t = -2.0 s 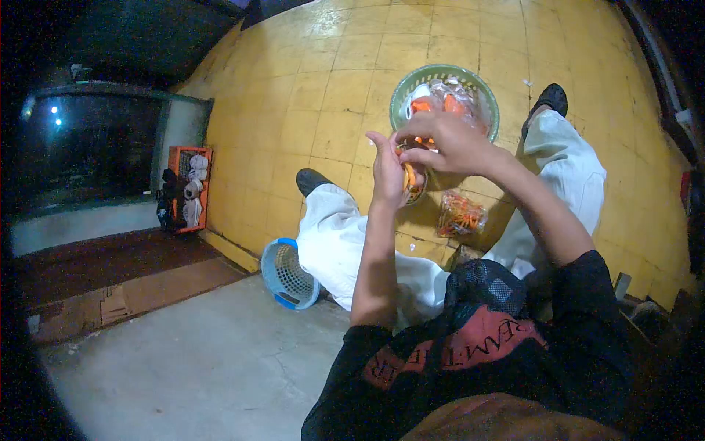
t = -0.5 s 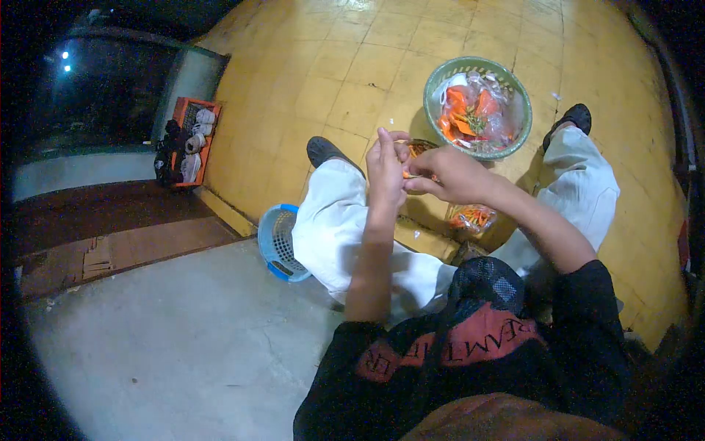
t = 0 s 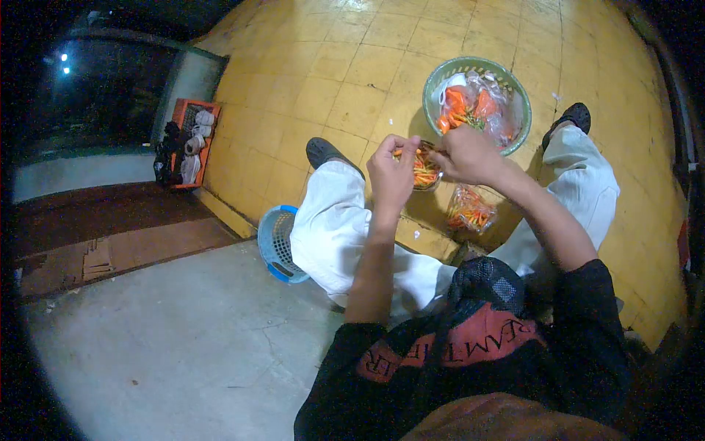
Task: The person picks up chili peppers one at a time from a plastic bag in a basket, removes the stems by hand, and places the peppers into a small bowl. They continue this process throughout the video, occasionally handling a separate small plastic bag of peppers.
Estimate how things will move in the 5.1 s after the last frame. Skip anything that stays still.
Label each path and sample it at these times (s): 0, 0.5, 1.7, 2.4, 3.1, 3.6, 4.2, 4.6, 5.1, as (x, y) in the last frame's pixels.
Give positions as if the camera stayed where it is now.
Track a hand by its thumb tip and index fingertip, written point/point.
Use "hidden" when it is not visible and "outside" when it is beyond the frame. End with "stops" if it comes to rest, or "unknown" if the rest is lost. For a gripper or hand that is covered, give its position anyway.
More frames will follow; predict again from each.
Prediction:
handful of orange chili peppers: (398, 153) (408, 173) hidden hidden hidden hidden hidden hidden hidden
left hand: (414, 134)/(410, 144) (368, 132)/(405, 124) (422, 140)/(424, 143) (448, 130)/(443, 131) (429, 106)/(428, 112) (442, 94)/(441, 84) (416, 129)/(416, 122) (453, 109)/(446, 105) (420, 144)/(411, 134)
right hand: (435, 150)/(446, 152) (421, 149)/(424, 143) (425, 131)/(428, 126) (470, 131)/(469, 125) (447, 127)/(460, 126) (447, 104)/(448, 110) (486, 120)/(483, 115) (467, 195)/(471, 198) (510, 222)/(514, 226)

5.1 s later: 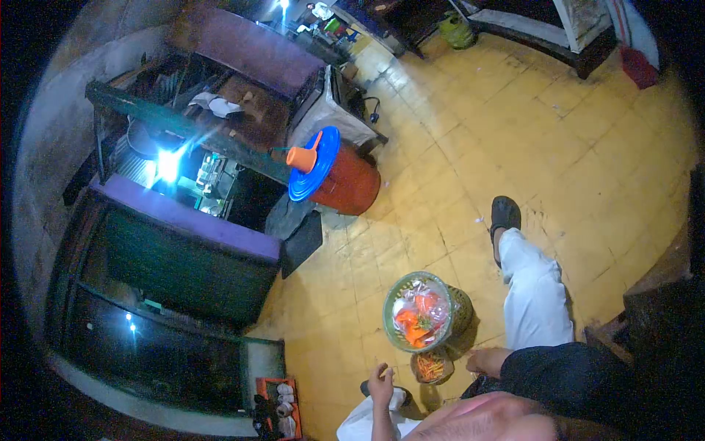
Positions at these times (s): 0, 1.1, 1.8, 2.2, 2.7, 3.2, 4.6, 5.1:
handful of orange chili peppers: hidden hidden hidden hidden (389, 375) (383, 376) (395, 393) (387, 390)
left hand: (390, 366)/(385, 362) (398, 378)/(395, 375) (388, 367)/(399, 363) (371, 357)/(377, 351) (373, 358)/(376, 352) (364, 364)/(373, 359) (373, 385)/(385, 379) (368, 382)/(377, 377)
right hand: (469, 370)/(476, 369) (472, 372)/(479, 369) (436, 378)/(436, 374) (376, 380)/(372, 375) (354, 370)/(353, 367) (356, 352)/(358, 353) (384, 366)/(389, 361) (375, 377)/(382, 374)

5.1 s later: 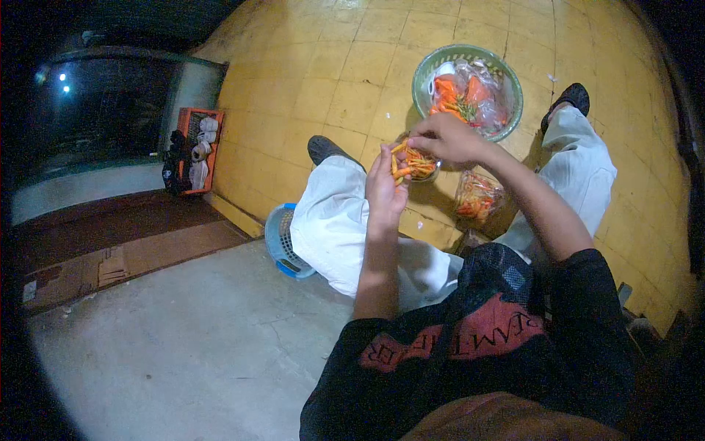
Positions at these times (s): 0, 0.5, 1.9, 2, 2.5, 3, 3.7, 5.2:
handful of orange chili peppers: (401, 169) (399, 169) (396, 167) (400, 169) (402, 168) (380, 174) hidden hidden
left hand: (382, 143)/(393, 141) (392, 145)/(396, 150) (386, 142)/(394, 147) (391, 140)/(400, 144) (411, 149)/(416, 154) (383, 153)/(390, 159) (359, 156)/(363, 164) (399, 91)/(417, 93)
right hand: (413, 141)/(418, 141) (450, 120)/(456, 120) (462, 96)/(462, 94) (451, 96)/(453, 93) (422, 137)/(424, 133) (399, 155)/(393, 147) (418, 154)/(410, 148) (438, 167)/(434, 158)

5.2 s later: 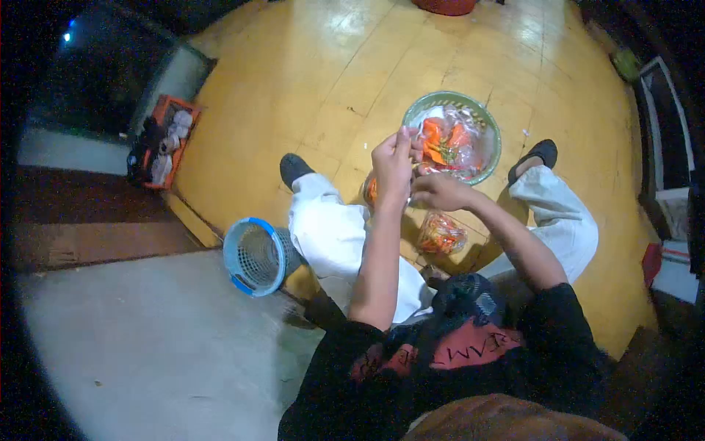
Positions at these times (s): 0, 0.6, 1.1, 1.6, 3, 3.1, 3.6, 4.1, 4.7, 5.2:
handful of orange chili peppers: hidden hidden (433, 177) (394, 191) (431, 170) (434, 168) (434, 192) (432, 182) (429, 171) hidden
small yellow chili pepper: hidden hidden hidden hidden hidden hidden (452, 167) (409, 176) hidden hidden
left hand: (406, 126)/(419, 131) (456, 139)/(461, 146) (448, 161)/(449, 169) (374, 159)/(405, 164) (423, 136)/(434, 140) (424, 136)/(448, 144) (443, 163)/(445, 165) (403, 179)/(398, 184) (433, 134)/(445, 133) (424, 157)/(424, 147)
right hand: (420, 202)/(416, 194) (454, 178)/(461, 188) (461, 170)/(459, 174) (455, 169)/(451, 158) (460, 158)/(460, 155) (466, 164)/(463, 155) (461, 167)/(459, 164) (419, 178)/(420, 174) (457, 173)/(448, 161) (426, 181)/(422, 182)

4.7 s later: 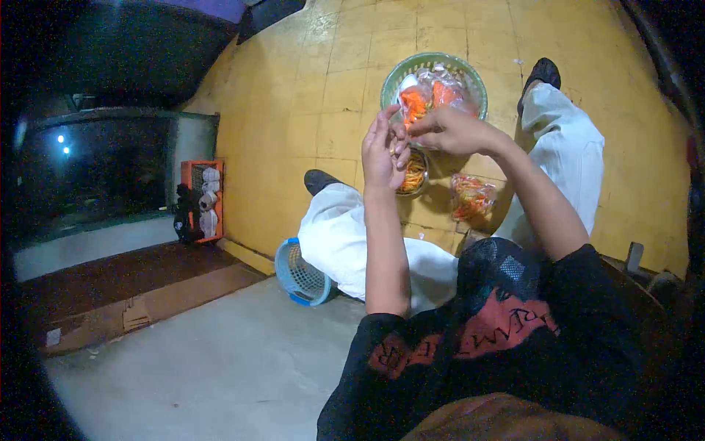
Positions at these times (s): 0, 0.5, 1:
left hand: (380, 112)/(395, 104) (384, 136)/(385, 125) (376, 158)/(377, 158)
right hand: (426, 136)/(414, 128) (402, 156)/(403, 157) (413, 170)/(413, 165)

